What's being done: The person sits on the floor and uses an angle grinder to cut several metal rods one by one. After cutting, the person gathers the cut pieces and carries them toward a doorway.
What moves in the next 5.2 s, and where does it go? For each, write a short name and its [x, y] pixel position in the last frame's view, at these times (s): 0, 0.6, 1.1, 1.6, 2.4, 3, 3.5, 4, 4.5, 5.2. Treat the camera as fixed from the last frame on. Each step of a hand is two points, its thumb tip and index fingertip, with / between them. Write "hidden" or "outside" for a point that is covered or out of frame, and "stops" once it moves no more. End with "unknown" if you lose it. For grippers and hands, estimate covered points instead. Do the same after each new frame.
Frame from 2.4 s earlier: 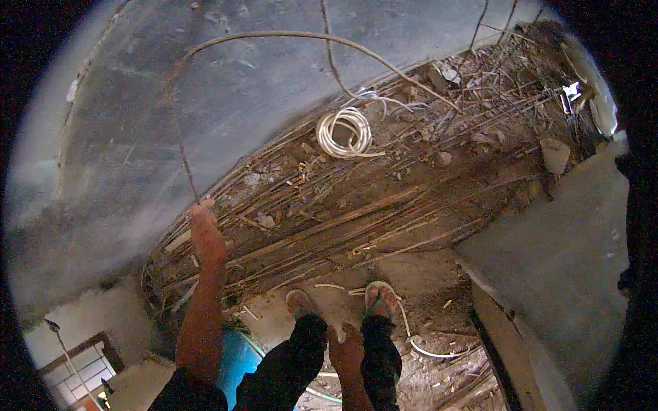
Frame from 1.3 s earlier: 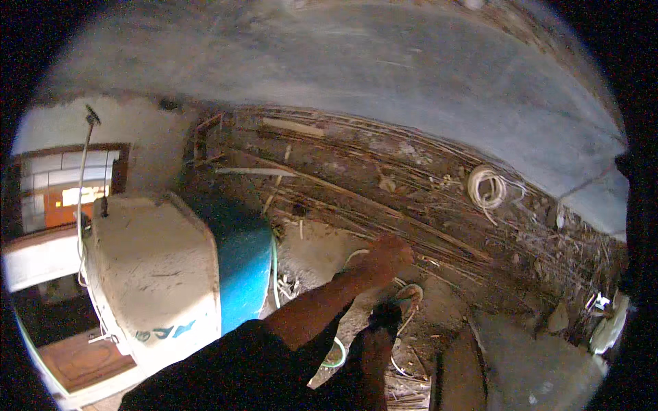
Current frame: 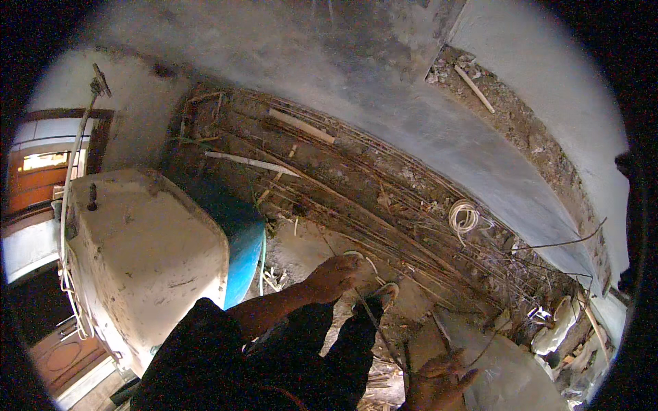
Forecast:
long bent rusty metal rod: [386, 337] [430, 386] [423, 299] [420, 347] outside outside outside outside outside outside
left hand: [350, 285]/[355, 272] [329, 299]/[325, 295] [327, 324]/[321, 314] [328, 296]/[330, 277] [349, 290]/[363, 259] outside outside outside outside outside
right hand: [480, 369]/[461, 345] [427, 405]/outside outside outside/[385, 410] outside outside outside outside outside outside

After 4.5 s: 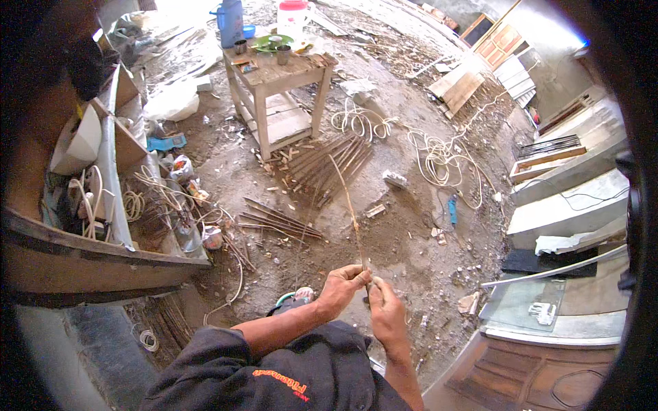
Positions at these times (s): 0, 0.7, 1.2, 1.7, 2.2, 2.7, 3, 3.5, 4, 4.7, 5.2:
long bent rusty metal rod: [362, 257] [418, 225] [478, 175] [468, 77] [440, 130] [419, 167] [398, 174] [386, 182] [389, 183] [376, 211] [369, 217]
left hand: [369, 271]/[372, 273] [333, 164]/[308, 143] [377, 148]/[354, 131] [385, 124]/[364, 120] [392, 159]/[381, 163] [391, 197]/[385, 203] [382, 193]/[376, 200] [365, 195]/[360, 198] [352, 204]/[346, 209] [312, 252]/[311, 257] [362, 224]/[359, 225]
right hand: [374, 287]/[376, 282] [470, 303]/[469, 312] [520, 279]/[511, 288] [539, 228]/[533, 235] [527, 179]/[526, 182] [478, 156]/[481, 158] [465, 152]/[468, 152] [468, 151]/[470, 150] [456, 158]/[458, 158] [417, 170]/[418, 168] [409, 169]/[411, 167]

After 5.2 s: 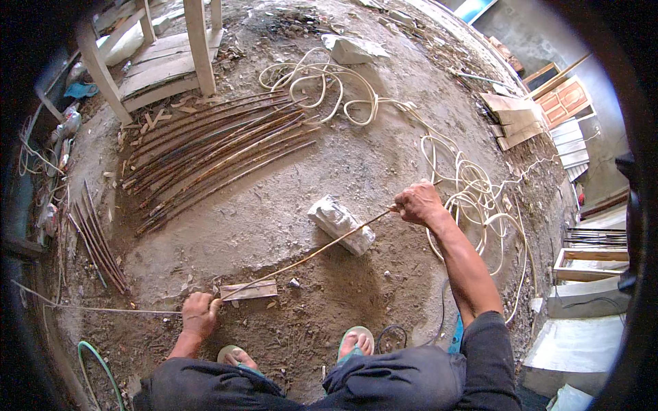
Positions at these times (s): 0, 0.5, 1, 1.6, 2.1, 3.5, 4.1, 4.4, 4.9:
long bent rusty metal rod: [221, 300] [214, 297] [210, 302] [221, 305] [214, 305] [220, 319] [224, 322] stops
left hand: [219, 303]/[211, 302] [141, 297]/[117, 297] [103, 307]/[117, 310] [112, 316]/[123, 318] [100, 312]/[115, 313] [135, 291]/[151, 295] [166, 295]/[157, 293] [266, 319]/[262, 311] [243, 326]/[240, 318]
right hand: [395, 210]/[404, 206] [404, 219]/[405, 212] [401, 220]/[417, 215] [393, 205]/[413, 213] [394, 208]/[404, 207] [388, 190]/[382, 195] [380, 251]/[379, 252] [363, 323]/[359, 325] [331, 328]/[331, 328]

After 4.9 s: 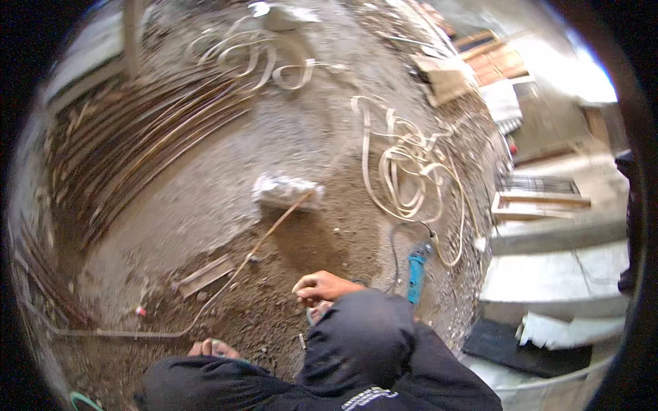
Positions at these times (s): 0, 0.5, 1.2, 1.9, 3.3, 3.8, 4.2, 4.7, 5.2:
long bent rusty metal rod: [190, 329] [190, 329] [191, 321] [198, 321] [213, 330] [213, 330] [209, 328] [204, 318] [205, 321]
blue angle grinder: [416, 270] [416, 270] [412, 266] [443, 230] [287, 215] [295, 212] [312, 201] [318, 203] [320, 200]
left hand: [211, 315]/[205, 307] [111, 313]/[100, 305] [261, 233]/[246, 231] [246, 252]/[246, 248] [306, 291]/[312, 285] [310, 285]/[316, 283] [239, 250]/[228, 249] [237, 251]/[234, 255] [238, 251]/[235, 258]
right hand: [299, 293]/[298, 294] [391, 284]/[412, 274] [402, 285]/[415, 276] [435, 266]/[426, 244] [292, 261]/[299, 224] [299, 258]/[306, 226] [326, 236]/[330, 217] [334, 236]/[338, 217] [338, 235]/[340, 216]

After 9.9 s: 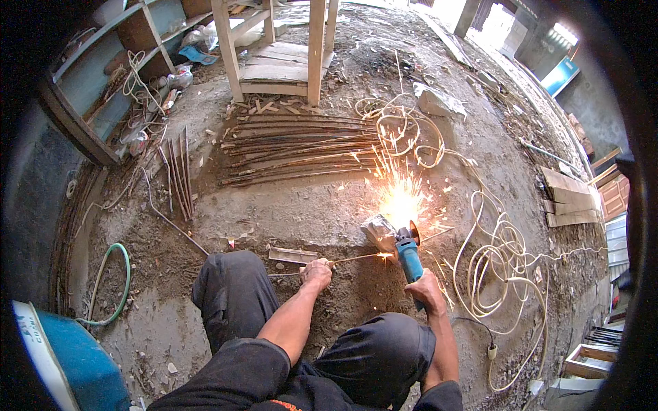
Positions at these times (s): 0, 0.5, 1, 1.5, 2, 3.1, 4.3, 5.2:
blue angle grinder: [409, 257] [409, 257] [408, 256] [409, 257] [409, 257] [408, 257] [447, 257] [462, 247]
right hand: [406, 288]/[420, 278] [407, 288]/[420, 278] [406, 287]/[419, 279] [405, 287]/[420, 278] [409, 287]/[420, 278] [407, 289]/[418, 279] [435, 284]/[446, 279] [445, 273]/[454, 272]

